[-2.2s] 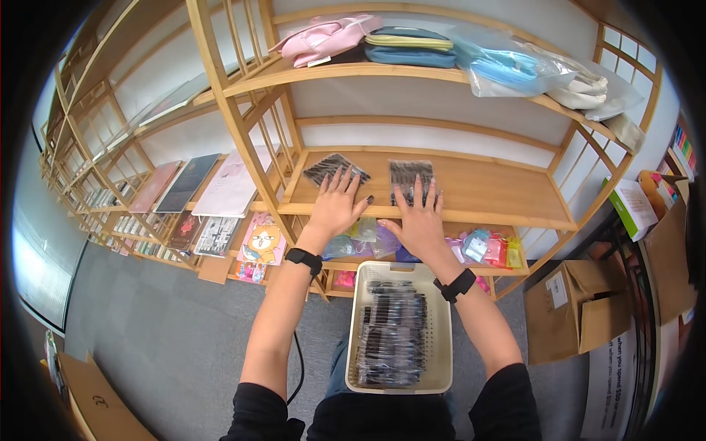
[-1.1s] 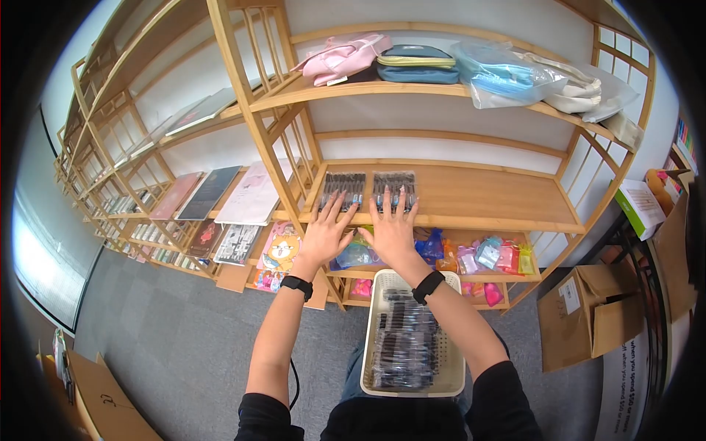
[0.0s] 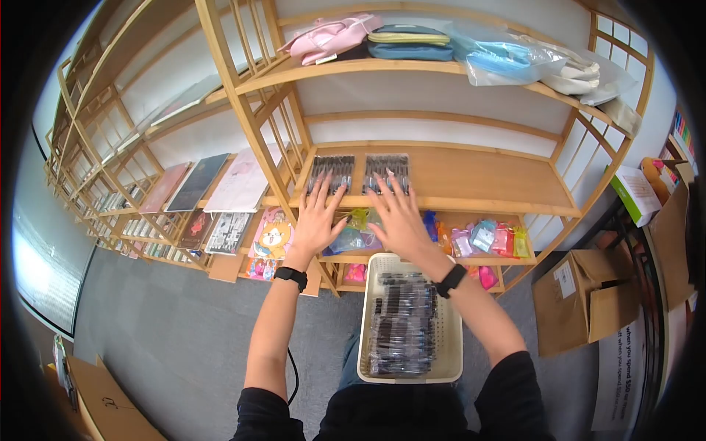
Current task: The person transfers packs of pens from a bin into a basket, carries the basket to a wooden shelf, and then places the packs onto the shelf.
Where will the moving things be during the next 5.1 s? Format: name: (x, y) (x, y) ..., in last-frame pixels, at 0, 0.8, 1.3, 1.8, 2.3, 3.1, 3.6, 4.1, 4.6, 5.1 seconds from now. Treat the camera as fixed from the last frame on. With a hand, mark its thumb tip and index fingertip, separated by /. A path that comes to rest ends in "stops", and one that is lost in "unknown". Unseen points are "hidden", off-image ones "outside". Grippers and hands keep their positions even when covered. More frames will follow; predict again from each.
clear pack of black pens: (386, 173) (386, 173) (386, 173) (386, 173) (386, 173) (387, 174) (390, 172) (363, 169) (349, 172) (352, 173)
clear pack of black pens: hidden (404, 328) (405, 323) (452, 167) (439, 174) (434, 176) stops
left hand: (347, 220)/(344, 188) (393, 338)/(399, 320) (392, 316)/(395, 302) (402, 214)/(405, 179) (402, 214)/(405, 180) (399, 212)/(402, 181) (364, 172)/(357, 162) (340, 171)/(344, 160) (359, 193)/(361, 171) (357, 197)/(363, 175)
right hand: (371, 224)/(374, 192) (414, 335)/(419, 320) (417, 325)/(416, 313) (463, 179)/(465, 169) (435, 187)/(438, 164) (411, 213)/(415, 180) (410, 214)/(410, 182) (411, 214)/(414, 183) (412, 213)/(415, 182) (419, 196)/(424, 175)

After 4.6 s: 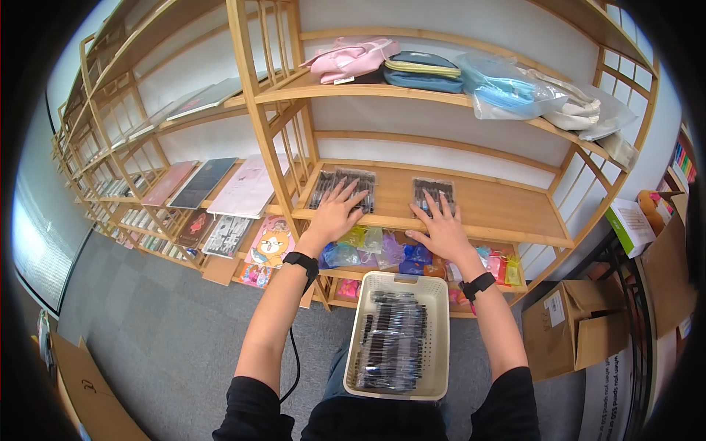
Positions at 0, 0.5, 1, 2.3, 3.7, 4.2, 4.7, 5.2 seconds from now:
clear pack of black pens: (434, 197) (433, 198) (433, 195) (379, 194) stops
clear pack of black pens: hidden hidden hidden hidden (412, 261) (415, 174) (405, 191) (401, 194)
left hand: (361, 211)/(365, 190) (359, 215)/(366, 194) (349, 215)/(350, 190) (347, 218)/(357, 189) (395, 308)/(408, 280) (395, 229)/(398, 195) (386, 232)/(390, 202) (383, 228)/(395, 197)
right hand: (410, 234)/(415, 205) (418, 218)/(424, 199) (429, 215)/(426, 200) (410, 289)/(404, 274) (429, 267)/(432, 269) (418, 188)/(419, 187) (417, 197)/(430, 198) (409, 220)/(413, 200)

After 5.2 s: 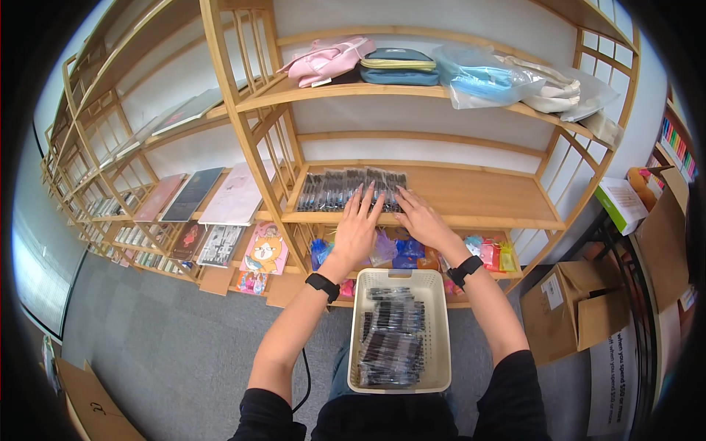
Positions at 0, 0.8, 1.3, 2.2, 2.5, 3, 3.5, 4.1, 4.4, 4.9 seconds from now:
clear pack of black pens: hidden hidden (398, 314) (407, 312) (420, 283) (416, 183) (415, 190) (419, 190) stops
left hand: (371, 225)/(381, 194) (363, 306)/(373, 292) (372, 325)/(378, 307) (384, 320)/(394, 306) (388, 296)/(404, 279) (381, 229)/(386, 194) (391, 232)/(402, 201) (393, 231)/(409, 201) (388, 237)/(409, 209) (381, 328)/(390, 315)
right hand: (397, 215)/(400, 195) (419, 298)/(418, 289) (409, 312)/(423, 301) (414, 310)/(420, 316) (429, 289)/(422, 267) (422, 189)/(428, 177) (430, 200)/(437, 180) (420, 222)/(426, 197) (426, 224)/(430, 201) (413, 320)/(420, 306)

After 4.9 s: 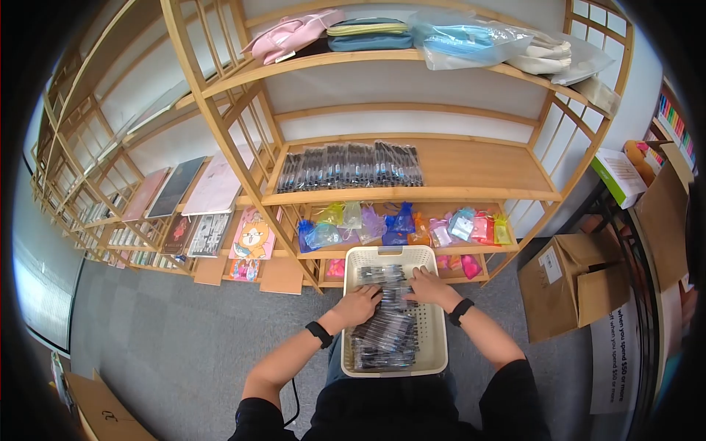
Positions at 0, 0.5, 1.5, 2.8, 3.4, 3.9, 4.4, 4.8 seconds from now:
clear pack of black pens: (388, 309) (391, 309) (404, 270) (420, 160) stops
clear pack of black pens: hidden hidden hidden hidden hidden (384, 308) (426, 253) (455, 160)
left hand: (372, 308)/(381, 295) (373, 311)/(385, 292) (389, 286)/(398, 273) (406, 203)/(418, 173) (368, 292)/(381, 275) (379, 327)/(382, 310) (416, 275)/(425, 257) (439, 171)/(446, 155)
right hand: (405, 299)/(412, 284) (394, 294)/(409, 288) (419, 278)/(410, 269) (431, 187)/(426, 165) (433, 249)/(431, 238) (396, 308)/(405, 301) (447, 247)/(451, 248) (480, 167)/(478, 172)

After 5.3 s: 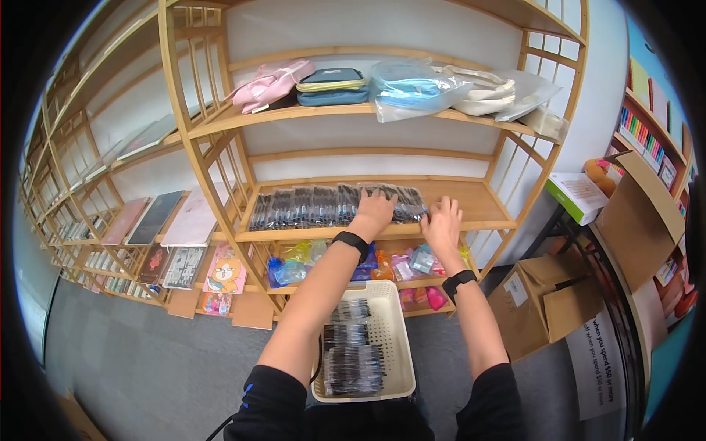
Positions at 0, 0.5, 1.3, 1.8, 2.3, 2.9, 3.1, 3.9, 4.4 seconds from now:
clear pack of black pens: hidden hidden (347, 312) (346, 315) (346, 297) (377, 266) (376, 267) (400, 252) (438, 192)
left hand: (386, 210)/(391, 195) (388, 239)/(396, 206) (326, 335)/(335, 322) (322, 335)/(331, 320) (330, 313)/(332, 298) (373, 284)/(371, 277) (373, 285)/(369, 280) (392, 280)/(388, 269) (421, 219)/(416, 192)
right hand: (426, 217)/(432, 211) (417, 223)/(419, 205) (376, 316)/(370, 309) (364, 315)/(363, 310) (373, 302)/(365, 301) (375, 291)/(376, 274) (379, 289)/(380, 276) (403, 282)/(402, 270) (447, 207)/(446, 201)

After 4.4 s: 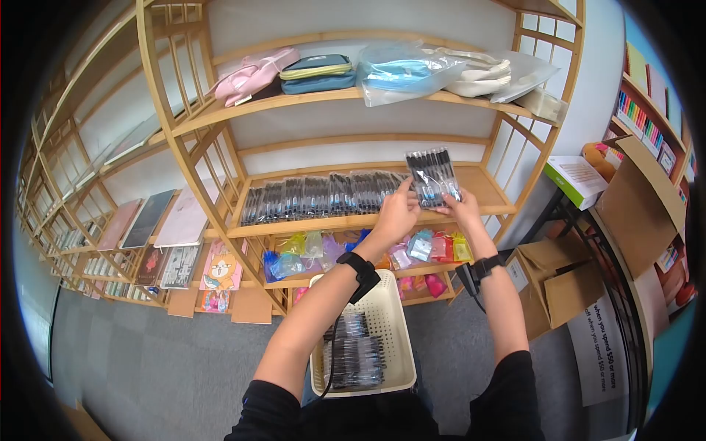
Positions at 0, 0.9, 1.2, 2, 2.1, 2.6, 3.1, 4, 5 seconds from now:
clear pack of black pens: (434, 178) (418, 186) stops
clear pack of black pens: hidden hidden hidden (345, 329) (345, 329) (343, 329) (413, 247) (433, 189) (439, 189)
left hand: (416, 206)/(410, 178) (401, 224)/(416, 195) (398, 230)/(416, 201) (326, 330)/(326, 313) (326, 329)/(324, 314) (324, 329)/(325, 317) (363, 249)/(374, 231) (418, 225)/(435, 196) (341, 355)/(346, 330)
right hand: (443, 193)/(442, 186) (425, 208)/(426, 190) (422, 215)/(428, 189) (355, 328)/(360, 314) (354, 331)/(358, 315) (354, 332)/(356, 321) (430, 255)/(430, 248) (447, 195)/(452, 180) (383, 317)/(379, 305)

